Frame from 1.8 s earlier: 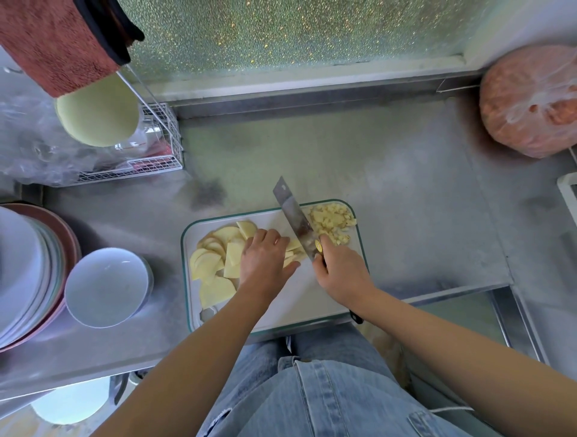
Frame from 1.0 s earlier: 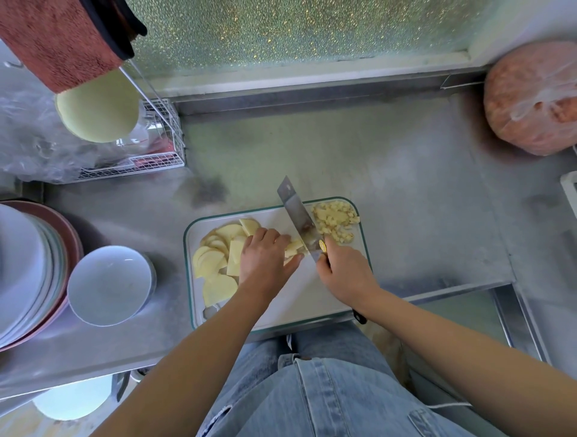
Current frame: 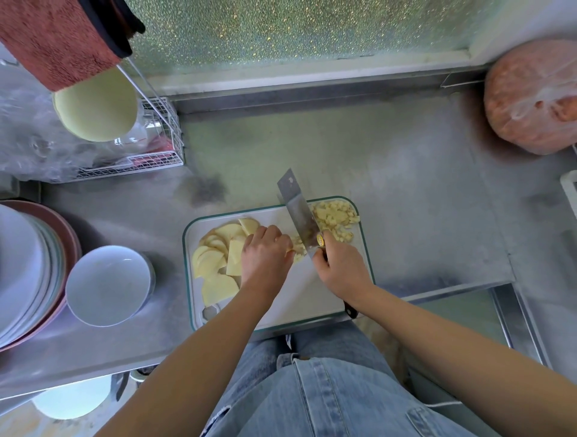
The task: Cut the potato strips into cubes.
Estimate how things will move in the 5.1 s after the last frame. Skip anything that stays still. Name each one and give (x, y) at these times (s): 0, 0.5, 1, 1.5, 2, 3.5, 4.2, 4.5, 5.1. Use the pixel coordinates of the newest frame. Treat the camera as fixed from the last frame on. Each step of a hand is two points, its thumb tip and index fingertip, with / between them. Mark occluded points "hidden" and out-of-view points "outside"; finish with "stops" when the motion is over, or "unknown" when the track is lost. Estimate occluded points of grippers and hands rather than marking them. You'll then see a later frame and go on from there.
cleaver with black handle: (306, 226) (301, 234) (304, 230) (307, 237) (309, 236) (297, 240) (295, 241) stops
bunch of potato strips: (297, 249) (297, 253) (289, 249) (285, 254) (285, 255) (290, 254) (287, 256) (287, 257) (283, 259)
left hand: (289, 258)/(284, 254) (290, 254)/(288, 254) (288, 260)/(279, 244) (274, 268)/(269, 249) (272, 259)/(271, 253) (288, 271)/(277, 253) (284, 273)/(273, 254) (285, 274)/(274, 255) (286, 264)/(273, 242)
right hand: (317, 248)/(322, 252) (316, 257)/(319, 257) (319, 251)/(325, 256) (322, 257)/(329, 262) (324, 255)/(332, 262) (312, 264)/(315, 265) (311, 263)/(313, 263) (306, 265)/(308, 262) (310, 265)/(314, 267)

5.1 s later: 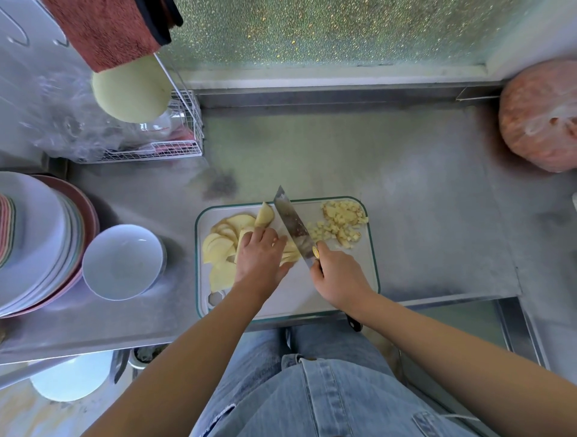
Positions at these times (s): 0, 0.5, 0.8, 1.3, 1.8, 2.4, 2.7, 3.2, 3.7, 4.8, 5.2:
left hand: (293, 258)/(282, 235) (286, 267)/(277, 249) (293, 273)/(285, 255) (297, 269)/(288, 250) (294, 269)/(289, 258) (290, 270)/(279, 254) (289, 267)/(278, 256) (287, 265)/(277, 258) (291, 266)/(279, 255) (294, 267)/(281, 255) (292, 273)/(279, 256)
right hand: (317, 259)/(321, 261) (310, 262)/(312, 260) (321, 262)/(323, 260) (329, 258)/(335, 261) (324, 261)/(327, 261) (325, 260)/(331, 264) (320, 265)/(324, 266) (319, 267)/(323, 270) (322, 264)/(327, 267) (315, 270)/(319, 270) (323, 266)/(329, 271)

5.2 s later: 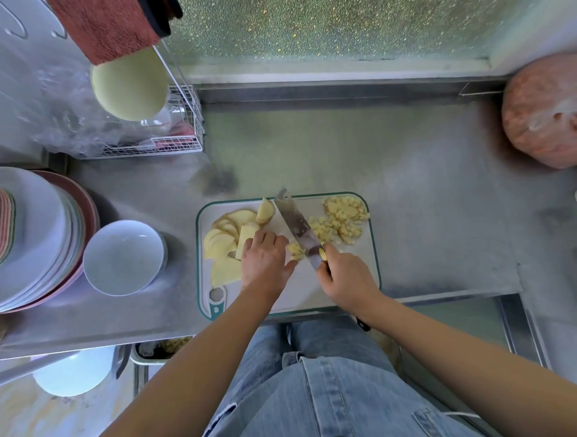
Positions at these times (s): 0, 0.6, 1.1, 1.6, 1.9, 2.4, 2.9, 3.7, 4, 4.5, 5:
cleaver with black handle: (307, 239) (299, 244) (310, 240) (309, 247) (310, 246) (313, 235) (332, 246) (338, 253) (327, 256) (384, 204) (361, 222)
left hand: (292, 269)/(280, 252) (291, 266)/(280, 255) (291, 268)/(283, 259) (292, 263)/(286, 260) (289, 261)/(288, 256) (274, 258)/(273, 244) (266, 258)/(266, 241) (265, 251)/(264, 236) (267, 249)/(263, 234) (296, 237)/(300, 216) (295, 234)/(298, 213)
right hand: (324, 262)/(330, 267) (313, 267)/(317, 265) (326, 265)/(331, 269) (325, 271)/(329, 272) (325, 270)/(330, 272) (325, 260)/(330, 265) (347, 266)/(353, 271) (354, 274)/(360, 281) (345, 275)/(354, 280) (396, 226)/(400, 228) (377, 243)/(378, 241)

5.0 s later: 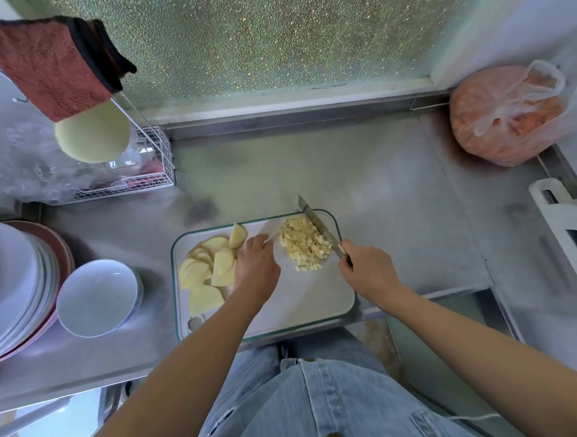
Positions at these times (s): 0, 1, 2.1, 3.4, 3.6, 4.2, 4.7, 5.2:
cleaver with black handle: (329, 237) (334, 242) (285, 256) (285, 265) (279, 261) (266, 256) (258, 242) (261, 249)
left hand: (268, 255)/(269, 234) (312, 250)/(306, 232) (271, 248)/(287, 246) (266, 247)/(281, 252) (255, 248)/(268, 253) (242, 235)/(244, 246) (239, 223)/(241, 232) (241, 230)/(244, 240)
right hand: (346, 255)/(347, 253) (339, 247)/(342, 254) (310, 271)/(293, 253) (293, 246)/(285, 228) (290, 260)/(286, 228) (312, 220)/(308, 216) (306, 202)/(301, 203) (312, 234)/(307, 233)

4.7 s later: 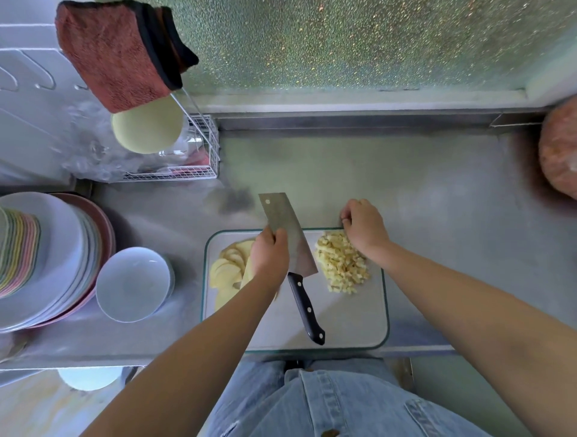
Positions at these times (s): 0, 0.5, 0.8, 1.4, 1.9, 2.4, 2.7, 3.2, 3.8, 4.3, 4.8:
cleaver with black handle: (294, 257) (295, 265) (292, 276) (311, 265) (311, 267) (310, 268) (313, 268) (326, 285) (317, 303) (333, 301) (333, 298)
wedge-shaped potato chunk: (272, 245) (272, 245) (272, 245) (272, 245) (272, 245) (282, 244) (290, 261) (294, 290) (300, 295) stops
left hand: (277, 233)/(278, 244) (278, 240)/(280, 253) (274, 251)/(279, 264) (249, 263)/(252, 252) (260, 247)/(257, 239) (280, 244)/(274, 242) (284, 258)/(287, 249) (285, 295)/(293, 272) (296, 292)/(291, 279) (298, 292)/(304, 274) (302, 300)/(297, 278)
right hand: (350, 218)/(345, 218) (352, 256)/(347, 255) (319, 286)/(323, 266) (316, 280)/(320, 286) (317, 290)/(318, 277) (318, 290)/(320, 288) (323, 288)/(328, 294) (339, 307)/(350, 316) (326, 329)/(330, 334) (344, 323)/(353, 334) (345, 321)/(355, 332)

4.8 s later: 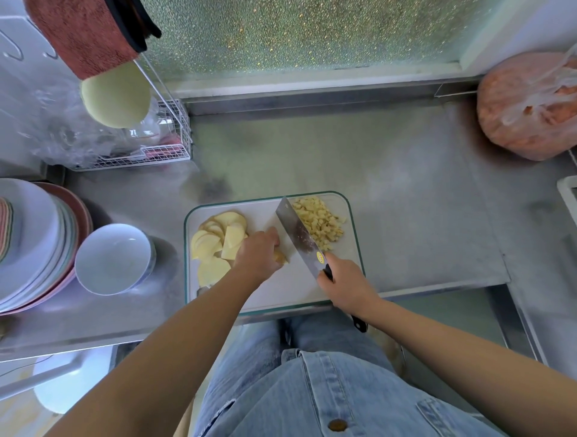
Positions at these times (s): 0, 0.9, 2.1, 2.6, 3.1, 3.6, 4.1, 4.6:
cleaver with black handle: (309, 250) (300, 253) (300, 250) (301, 247) (299, 251) (290, 244) (294, 248) (288, 242)
left hand: (283, 261)/(275, 241) (278, 253)/(271, 240) (276, 251)/(277, 246) (277, 249)/(278, 249) (275, 250)/(279, 251) (273, 251)/(280, 254) stops
right hand: (323, 270)/(332, 276) (315, 275)/(322, 280) (317, 269)/(321, 272) (318, 262)/(317, 260) (315, 268)/(315, 268) (305, 263)/(307, 263) (309, 267)/(313, 269) (304, 261)/(306, 263)

